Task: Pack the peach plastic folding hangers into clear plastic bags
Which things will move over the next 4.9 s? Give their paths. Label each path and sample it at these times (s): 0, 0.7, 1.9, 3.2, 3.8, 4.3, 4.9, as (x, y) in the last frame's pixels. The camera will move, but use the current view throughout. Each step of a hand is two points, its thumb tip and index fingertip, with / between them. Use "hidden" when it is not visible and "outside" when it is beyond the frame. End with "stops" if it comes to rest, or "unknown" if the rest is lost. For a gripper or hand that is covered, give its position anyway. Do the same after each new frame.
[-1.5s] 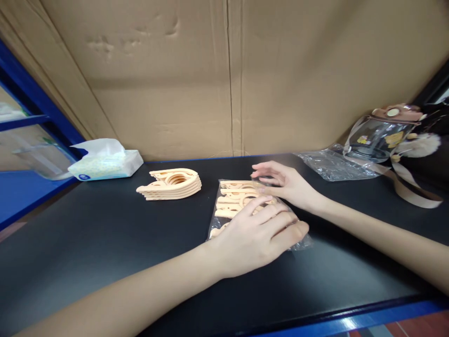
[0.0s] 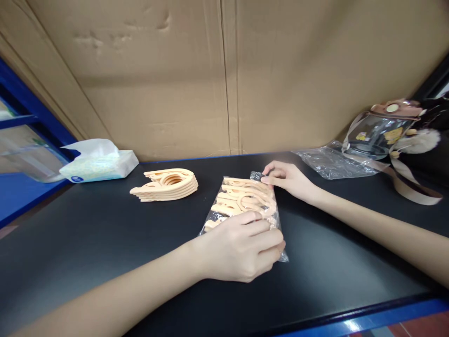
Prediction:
clear bag packed with peach hangers: (244, 212) (241, 206) (240, 205) (241, 165) stops
clear plastic bag: (333, 163) (333, 163) (333, 163) hidden (309, 269) (299, 232) (293, 239)
left hand: (278, 250)/(279, 246) (263, 235)/(271, 199) (256, 226)/(263, 196) (254, 175)/(253, 159) (249, 231)/(252, 214) (248, 246)/(247, 203) (253, 286)/(241, 203)
right hand: (261, 179)/(265, 177) (264, 177)/(262, 178) (261, 187)/(250, 184) unknown

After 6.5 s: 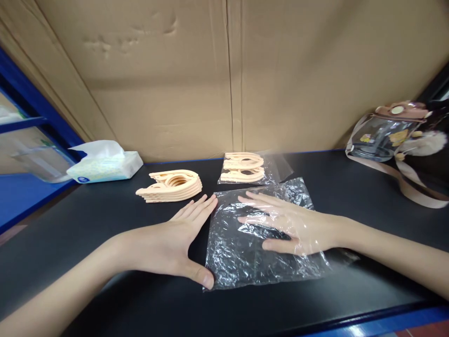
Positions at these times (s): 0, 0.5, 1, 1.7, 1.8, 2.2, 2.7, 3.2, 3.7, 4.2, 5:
clear plastic bag: (264, 235) (263, 239) (256, 238) stops
peach folding hanger: (171, 180) (171, 180) (171, 180) (171, 180) (171, 180) (172, 180) (192, 179) (241, 213) (242, 210) (243, 212) (252, 215)
left hand: (215, 288)/(215, 198) (220, 286)/(218, 198) (210, 281)/(209, 197) (209, 230)/(215, 173) (202, 207)/(203, 161) (170, 193)/(173, 166) (194, 197)/(196, 163) (244, 246)/(244, 185) (236, 235)/(238, 182) (237, 236)/(240, 184) (248, 244)/(241, 181)
right hand: (266, 251)/(241, 219) (273, 286)/(235, 224) (320, 265)/(261, 197) (305, 219)/(291, 214) (297, 207)/(287, 204) (292, 180)/(284, 184) (276, 186)/(270, 185) (263, 215)/(259, 220) (264, 210)/(268, 222) (263, 216)/(263, 222) (268, 231)/(248, 193)

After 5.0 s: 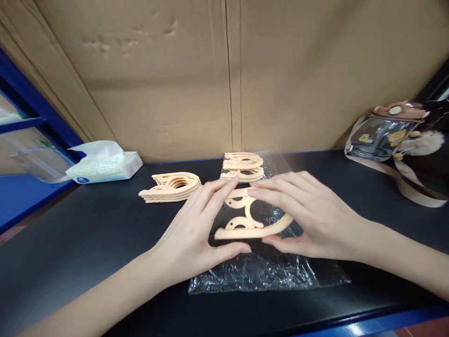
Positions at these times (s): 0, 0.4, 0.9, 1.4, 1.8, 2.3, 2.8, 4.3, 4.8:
clear plastic bag: (255, 243) (255, 243) (259, 240) (260, 239) (261, 240) (260, 239) (260, 238) (260, 257) (260, 257)
peach folding hanger: (251, 214) (320, 190) (287, 209) (269, 212) (247, 210) (240, 209) stops
peach folding hanger: (172, 183) (172, 183) (172, 183) (172, 183) (172, 183) (172, 183) (172, 183) (241, 223) (242, 226)
left hand: (247, 243)/(241, 181) (207, 228)/(216, 192) (210, 248)/(216, 203) (212, 248)/(217, 200) (212, 248)/(215, 196) (214, 248)/(223, 204) (211, 228)/(220, 188) (243, 247)/(240, 193) (244, 250)/(244, 197)
right hand: (267, 231)/(248, 193) (324, 196)/(303, 166) (299, 224)/(270, 181) (292, 218)/(272, 179) (267, 219)/(260, 183) (263, 214)/(259, 182) (273, 215)/(264, 178) (260, 242)/(241, 216) (261, 246)/(240, 220)

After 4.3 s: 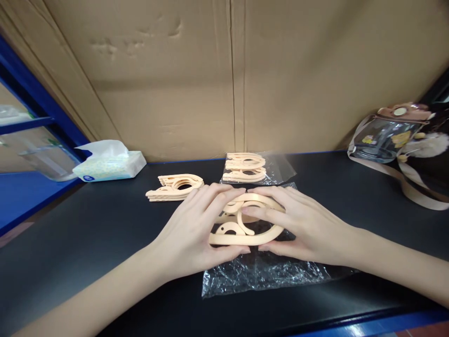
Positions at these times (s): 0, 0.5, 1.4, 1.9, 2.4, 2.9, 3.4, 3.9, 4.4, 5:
clear plastic bag: (263, 253) (263, 253) (263, 253) (263, 253) (263, 239) stops
peach folding hanger: (246, 221) (246, 224) (251, 227) (322, 191) (306, 233) (291, 242) (268, 245) (253, 248) (246, 249) (248, 251)
left hand: (246, 245)/(244, 192) (247, 248)/(247, 197) (254, 248)/(251, 196) (213, 270)/(229, 198) (213, 279)/(228, 204) unknown
right hand: (263, 241)/(244, 215) (264, 245)/(243, 219) (260, 255)/(249, 216) (326, 202)/(308, 171) (321, 252)/(292, 209) (310, 267)/(282, 217) (302, 257)/(280, 210) (288, 251)/(270, 209) (284, 254)/(265, 208) (274, 205)/(258, 186)

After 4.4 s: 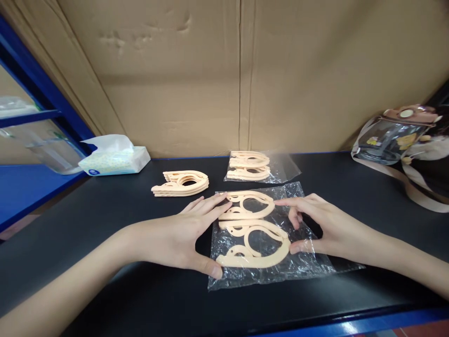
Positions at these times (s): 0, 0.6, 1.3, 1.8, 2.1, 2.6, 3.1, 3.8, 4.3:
peach folding hanger: (182, 181) (182, 181) (182, 181) (182, 181) (182, 181) (182, 181) (183, 180) (246, 201) (297, 190)
left hand: (223, 277)/(231, 202) (236, 217)/(235, 189) (240, 224)/(242, 196) (241, 224)/(242, 195) (240, 225)/(239, 191) (234, 218)/(237, 185) (181, 190)/(178, 163) (243, 223)/(243, 179) (245, 218)/(248, 180)
right hand: (290, 250)/(271, 205) (280, 202)/(264, 184) (269, 223)/(255, 189) (270, 226)/(254, 191) (272, 224)/(255, 191) (275, 217)/(260, 187) (281, 210)/(268, 184) (276, 217)/(266, 179) (300, 210)/(286, 168)

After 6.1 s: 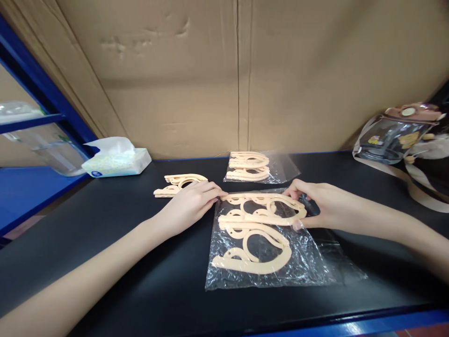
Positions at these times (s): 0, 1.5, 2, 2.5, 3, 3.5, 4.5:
peach folding hanger: (272, 209) (249, 205) (251, 207) (251, 207) (251, 207) (250, 206) (247, 205)
right hand: (293, 222)/(297, 204) (281, 195)/(296, 191) (281, 193)/(296, 191) (284, 206)/(295, 191) (289, 211)/(301, 211) (273, 217)/(268, 200) (270, 210)/(266, 197)

